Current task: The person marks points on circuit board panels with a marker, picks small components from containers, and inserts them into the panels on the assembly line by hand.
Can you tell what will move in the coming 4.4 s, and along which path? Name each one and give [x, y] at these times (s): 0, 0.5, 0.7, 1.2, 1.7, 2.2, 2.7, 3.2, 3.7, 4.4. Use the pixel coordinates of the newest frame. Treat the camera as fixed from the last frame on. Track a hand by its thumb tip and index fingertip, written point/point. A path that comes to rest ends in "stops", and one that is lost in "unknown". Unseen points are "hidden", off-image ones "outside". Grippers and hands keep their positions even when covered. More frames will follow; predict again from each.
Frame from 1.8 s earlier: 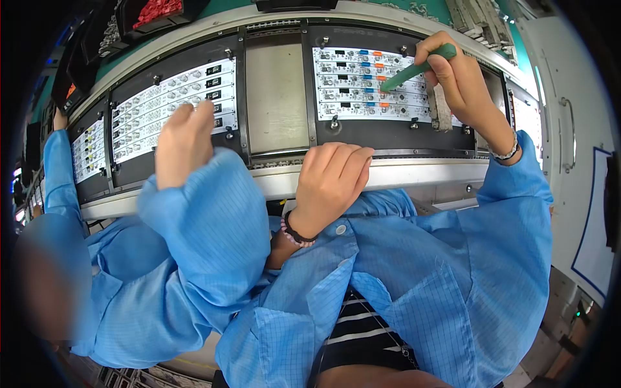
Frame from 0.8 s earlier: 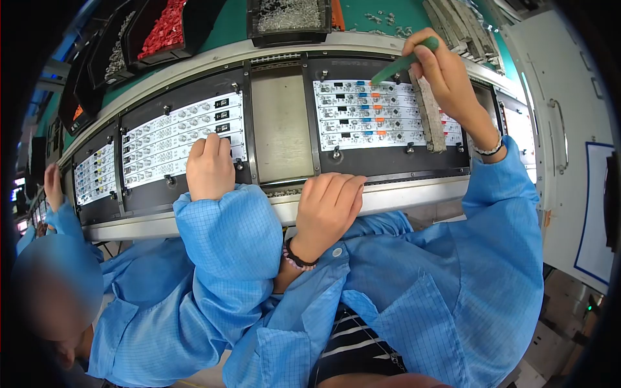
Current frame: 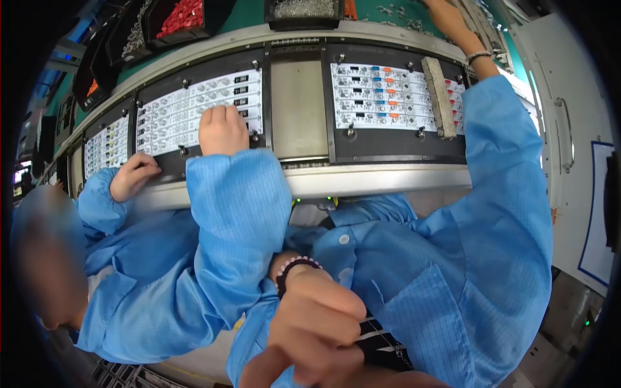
left hand: [367, 329]/[376, 323] [362, 333]/[371, 331] [350, 346]/[359, 347] [236, 140]/[234, 129] [268, 142]/[266, 129] [254, 134]/[248, 119] [251, 137]/[244, 119] [250, 138]/[240, 118] [287, 182]/[286, 164] [224, 185]/[189, 158]
right hand: [425, 5]/[420, 0] [372, 27]/[361, 27] [344, 97]/[323, 103] [375, 104]/[361, 109] [318, 0]/outside [298, 4]/outside [295, 7]/[289, 2] [279, 10]/[280, 7] [245, 102]/[236, 98] [249, 97]/[238, 97]

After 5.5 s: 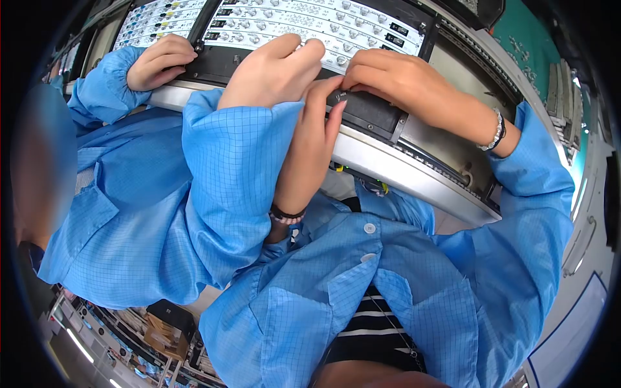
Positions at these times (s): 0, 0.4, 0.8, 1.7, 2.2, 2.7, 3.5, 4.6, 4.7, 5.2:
small metal component: hidden hidden hidden [437, 61] [451, 78] [477, 89] [420, 88] hidden hidden hidden
small metal component: hidden hidden hidden hidden hidden hidden [444, 193] [426, 181] stops
left hand: [341, 107]/[336, 82] [391, 189]/[412, 176] [376, 158]/[399, 146] [396, 131]/[407, 109] [387, 108]/[393, 98] [405, 99]/[399, 97] [438, 184]/[441, 178] [421, 170]/[422, 172] [420, 172]/[424, 172] [421, 179]/[424, 175]
right hand: [361, 94]/[357, 84] [366, 93]/[369, 81] [382, 91]/[383, 80] [444, 64]/[439, 60] [453, 80]/[448, 79] [482, 88]/[473, 88] [428, 94]/[430, 90] [433, 129]/[437, 116] [432, 135]/[436, 124] [441, 95]/[430, 82]

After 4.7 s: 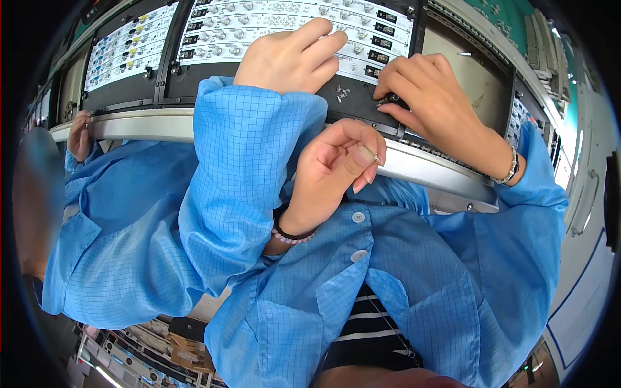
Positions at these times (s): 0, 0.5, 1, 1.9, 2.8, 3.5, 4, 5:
small metal component: [376, 158] [376, 163] [378, 165] [384, 167] hidden [393, 174] [397, 179] [392, 162]
left hand: [366, 149]/[374, 149] [366, 156]/[372, 151] [366, 157]/[373, 151] [374, 159]/[377, 155] unknown
right hand: [386, 107]/[385, 93] [385, 60]/[370, 48] [380, 74]/[375, 60] [387, 78]/[377, 66] [403, 86]/[392, 70] [409, 114]/[394, 85] [420, 101]/[404, 77] [448, 109]/[442, 86]

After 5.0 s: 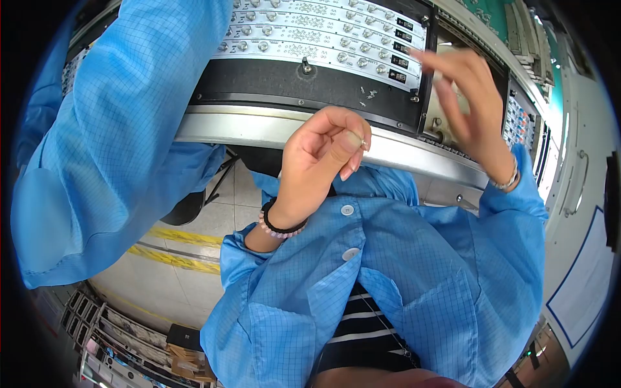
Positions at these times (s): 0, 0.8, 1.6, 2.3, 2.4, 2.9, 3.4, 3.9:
small metal component: [364, 144] [397, 107] [435, 87] [421, 71] [411, 81] hidden hidden hidden
small metal component: hidden hidden hidden [371, 106] [366, 103] [343, 96] [348, 99] [353, 109]
left hand: [354, 135]/[363, 133] [384, 107]/[387, 99] [365, 99]/[371, 89] [361, 104]/[367, 94] [354, 101]/[357, 90] [335, 96]/[332, 84] [339, 100]/[331, 91] [347, 111]/[348, 96]
right hand: [422, 88]/[412, 64] [406, 123]/[407, 107] [440, 83]/[427, 79] [429, 77]/[426, 68] [420, 87]/[419, 77] [368, 105]/[369, 97] [417, 84]/[412, 75] [457, 82]/[441, 81]

